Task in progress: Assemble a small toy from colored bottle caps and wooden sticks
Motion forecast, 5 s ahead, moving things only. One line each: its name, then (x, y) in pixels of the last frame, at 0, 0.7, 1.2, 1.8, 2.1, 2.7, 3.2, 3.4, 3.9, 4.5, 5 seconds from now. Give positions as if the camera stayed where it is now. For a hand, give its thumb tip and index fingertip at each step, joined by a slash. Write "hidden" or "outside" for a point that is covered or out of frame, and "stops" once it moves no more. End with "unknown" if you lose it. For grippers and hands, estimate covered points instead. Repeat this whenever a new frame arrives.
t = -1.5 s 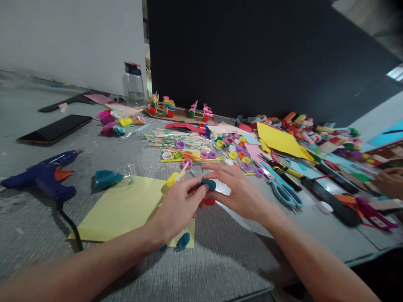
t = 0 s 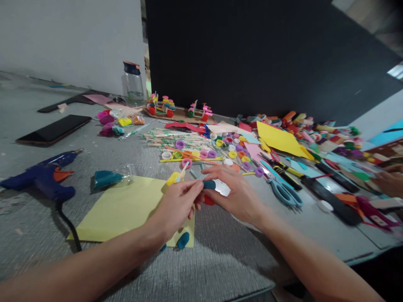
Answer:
left hand: (207, 182)/(205, 200) (212, 180)/(213, 187) (211, 181)/(212, 187) (213, 182)/(214, 190) (212, 182)/(215, 188) (210, 193)/(213, 187) (210, 190)/(209, 193) (209, 190)/(206, 194) stops
right hand: (206, 189)/(203, 182) (214, 192)/(220, 197) (215, 190)/(222, 195) (208, 179)/(215, 190) (209, 179)/(214, 191) (217, 176)/(211, 179) (219, 190)/(205, 185) (217, 193)/(204, 186) (216, 196)/(204, 186) (218, 197)/(205, 188) (218, 196)/(203, 185)

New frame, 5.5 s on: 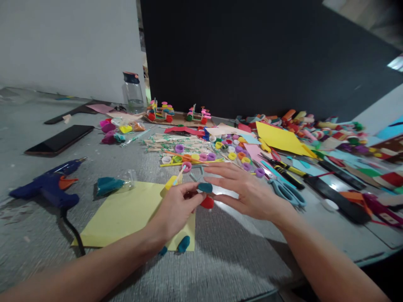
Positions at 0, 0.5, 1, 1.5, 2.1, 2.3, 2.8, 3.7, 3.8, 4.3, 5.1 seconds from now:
left hand: (207, 193)/(211, 197) (206, 194)/(203, 206) (206, 194)/(204, 204) (204, 195)/(205, 203) (208, 195)/(213, 195) (207, 195)/(213, 196) (207, 192)/(211, 200) (207, 200)/(209, 197) (207, 203)/(208, 194) (215, 193)/(209, 178) (214, 188)/(213, 179)
right hand: (216, 196)/(203, 182) (216, 198)/(201, 188) (215, 202)/(201, 183) (215, 204)/(199, 192) (213, 196)/(208, 185) (211, 196)/(209, 188) (212, 195)/(212, 191) (214, 204)/(216, 193) (211, 212)/(216, 198) (210, 200)/(216, 195) (210, 192)/(212, 186)

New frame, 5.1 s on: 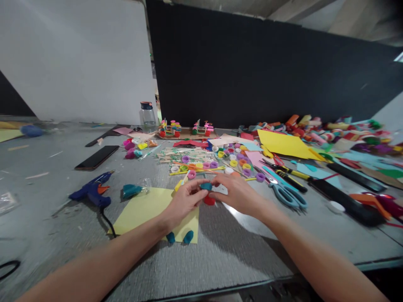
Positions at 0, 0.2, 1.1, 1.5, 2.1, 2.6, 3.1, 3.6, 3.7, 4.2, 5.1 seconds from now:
left hand: (211, 189)/(212, 183) (212, 189)/(211, 184) (209, 191)/(211, 186) (208, 188)/(211, 184) (208, 188)/(210, 182) (207, 187)/(210, 181) (206, 183)/(203, 190) (206, 183)/(201, 193) stops
right hand: (210, 193)/(212, 188) (209, 193)/(211, 190) (210, 192)/(212, 190) (208, 191)/(210, 190) (208, 191)/(208, 188) (208, 191)/(205, 186) (207, 192)/(204, 186) (205, 190)/(201, 186) (204, 191)/(200, 186) (204, 191)/(202, 185) (208, 180)/(209, 188)

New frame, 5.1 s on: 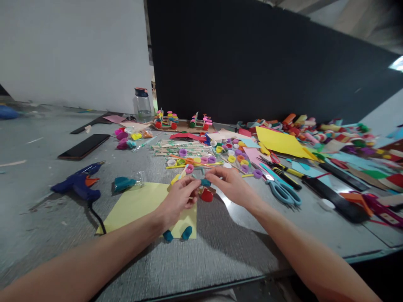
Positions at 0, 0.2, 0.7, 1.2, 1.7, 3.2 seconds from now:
toy frame of sticks and bottle caps: (199, 191) (199, 191) (199, 191) (196, 188) (193, 185) (191, 179)
teal clay piece: (187, 232) (187, 232) (187, 232) (187, 232) (191, 221) hidden
left hand: (203, 179)/(197, 188) (204, 179)/(198, 189) (203, 178)/(198, 189) (204, 210)/(194, 216) (195, 224)/(197, 224) (198, 188)/(201, 186)
right hand: (207, 175)/(207, 183) (209, 175)/(215, 186) (209, 174)/(215, 185) (221, 185)/(223, 188) (206, 192)/(208, 188) (194, 189)/(188, 163)

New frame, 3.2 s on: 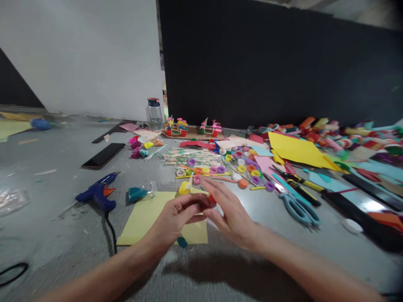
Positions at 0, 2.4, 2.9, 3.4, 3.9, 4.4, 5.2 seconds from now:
left hand: (208, 207)/(211, 203) (171, 134)/(201, 120) (160, 119)/(183, 105) unknown
right hand: (203, 207)/(198, 180) (167, 174)/(162, 122) (159, 127)/(168, 95) (172, 123)/(178, 99) (220, 125)/(211, 117) (220, 163)/(217, 158) (221, 167)/(218, 158)

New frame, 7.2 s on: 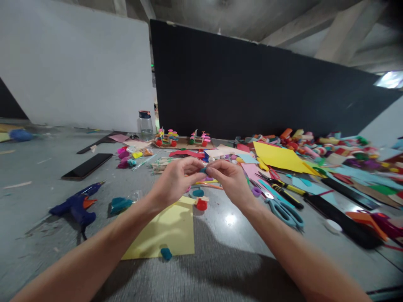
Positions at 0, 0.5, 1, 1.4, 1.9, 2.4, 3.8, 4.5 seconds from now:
left hand: (209, 175)/(207, 170) (208, 175)/(207, 176) (206, 172)/(204, 175) (206, 177)/(203, 178) (206, 179)/(204, 178) (206, 175)/(203, 178) (205, 170)/(203, 171) (206, 169)/(204, 171)
right hand: (206, 169)/(207, 172) (206, 170)/(206, 175) (205, 170)/(206, 176) (205, 170)/(205, 176) (204, 172)/(206, 177) (206, 170)/(208, 179) stops

